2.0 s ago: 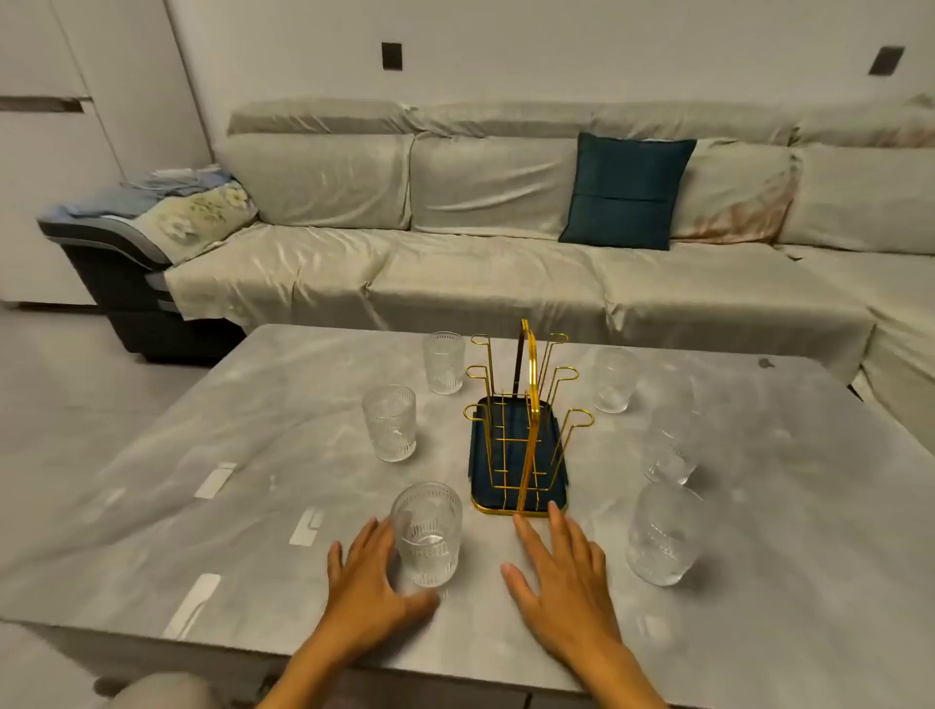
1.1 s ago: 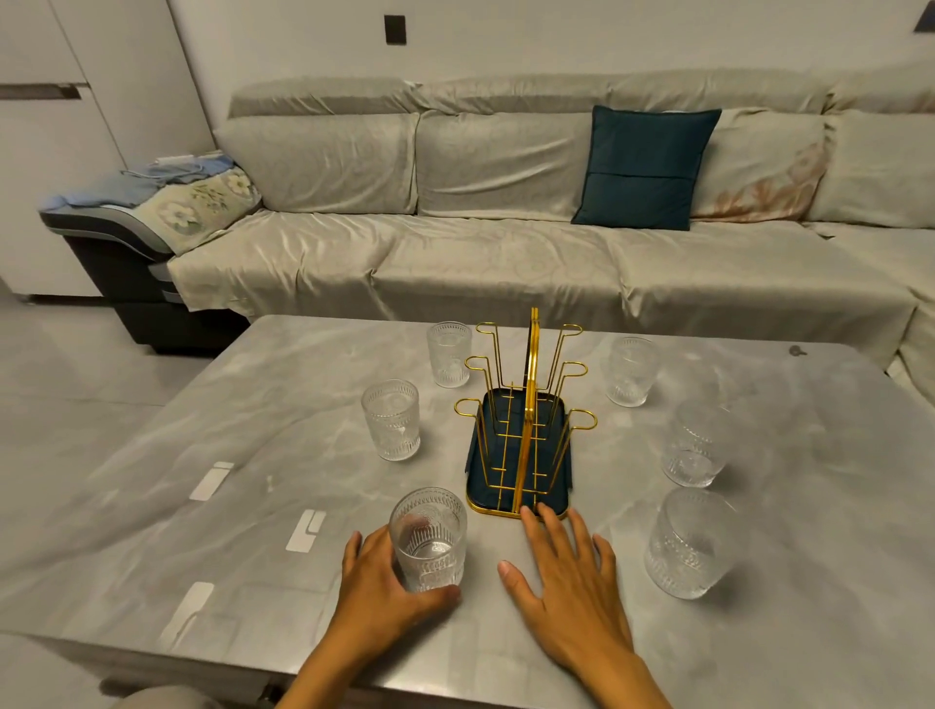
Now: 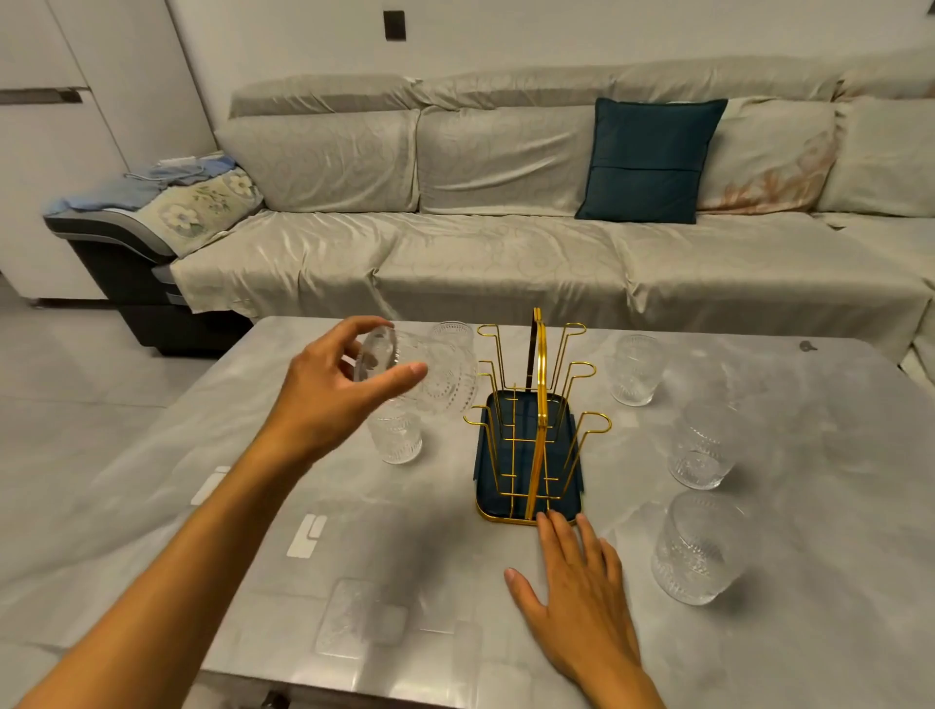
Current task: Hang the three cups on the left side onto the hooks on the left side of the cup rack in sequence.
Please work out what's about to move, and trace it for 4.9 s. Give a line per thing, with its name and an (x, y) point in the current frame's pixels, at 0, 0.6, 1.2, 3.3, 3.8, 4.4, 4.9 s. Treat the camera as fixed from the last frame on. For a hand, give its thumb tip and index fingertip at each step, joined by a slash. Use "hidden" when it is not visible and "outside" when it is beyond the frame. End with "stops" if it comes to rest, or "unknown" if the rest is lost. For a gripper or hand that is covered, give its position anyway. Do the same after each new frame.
clear ribbed glass cup: (416, 365) (471, 439) stops
clear ribbed glass cup: (394, 431) (394, 431) (393, 418) (473, 386) stops
clear ribbed glass cup: (451, 348) (451, 348) (451, 348) (451, 348) (451, 345) (424, 301) (476, 313)
left hand: (426, 364)/(394, 326) (495, 436)/(470, 381) (418, 455)/(370, 413) (426, 372)/(400, 351) (445, 360)/(439, 351) (436, 311)/(394, 281) (491, 316)/(467, 272)
right hand: (512, 567)/(545, 505) (509, 566)/(542, 503) (506, 561)/(539, 500) (506, 549)/(531, 519) (725, 472)/(737, 426) (501, 551)/(529, 528) (511, 541)/(541, 482)

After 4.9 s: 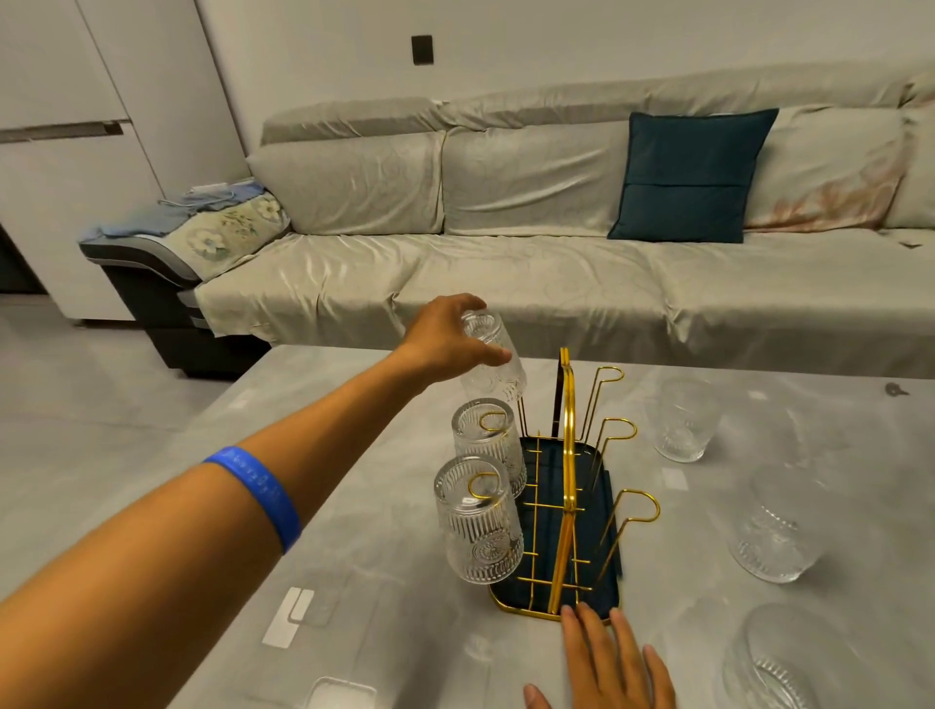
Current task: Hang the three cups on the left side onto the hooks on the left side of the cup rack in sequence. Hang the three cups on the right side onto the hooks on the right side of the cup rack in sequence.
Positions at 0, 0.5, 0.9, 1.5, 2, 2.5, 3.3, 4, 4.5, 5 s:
clear ribbed glass cup: (491, 357) (507, 379) (508, 395) (499, 393) stops
clear ribbed glass cup: (792, 670) (792, 670) (792, 670) (792, 670) (792, 670) (751, 660) (658, 513) (639, 539) stops
clear ribbed glass cup: (783, 526) (783, 526) (783, 526) (783, 526) (783, 526) (783, 526) (783, 526) (783, 526) (783, 522) (786, 389)
left hand: (508, 360)/(482, 307) (518, 382)/(490, 332) (523, 398)/(499, 344) (520, 659)/(519, 621) (563, 697)/(540, 605) (562, 697)/(539, 604) outside/(541, 608) stops
right hand: (529, 653)/(568, 568) (537, 645)/(581, 561) (540, 639)/(578, 607) (530, 678)/(560, 593) outside outside/(774, 651) (640, 514)/(663, 445) (670, 553)/(696, 493) (735, 543)/(805, 501) (769, 388)/(822, 360)

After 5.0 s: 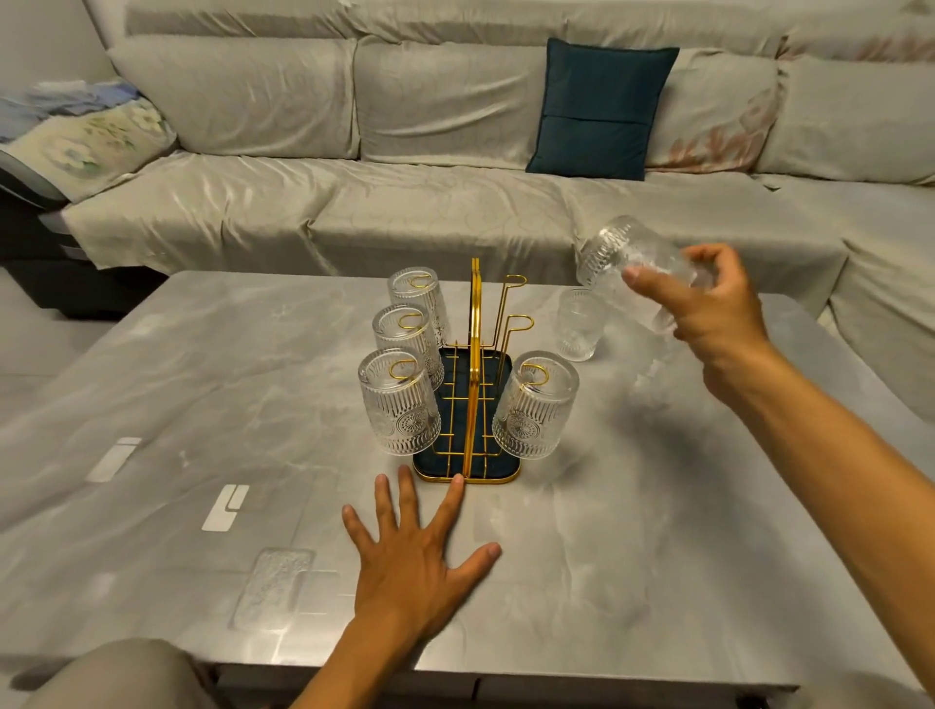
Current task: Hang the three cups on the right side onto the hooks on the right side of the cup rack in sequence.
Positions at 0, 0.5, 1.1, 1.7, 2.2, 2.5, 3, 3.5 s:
clear ribbed glass cup: (640, 273) (551, 291) (516, 337) (524, 343) stops
clear ribbed glass cup: (580, 325) (580, 325) (580, 325) (580, 325) (584, 320) (581, 319) (604, 238) (522, 244)
right hand: (623, 267)/(665, 249) (530, 283)/(559, 226) (506, 327)/(507, 281) (592, 309)/(606, 297) (562, 349)/(603, 320) (553, 336)/(589, 320) (589, 224)/(642, 199) (501, 245)/(528, 201)

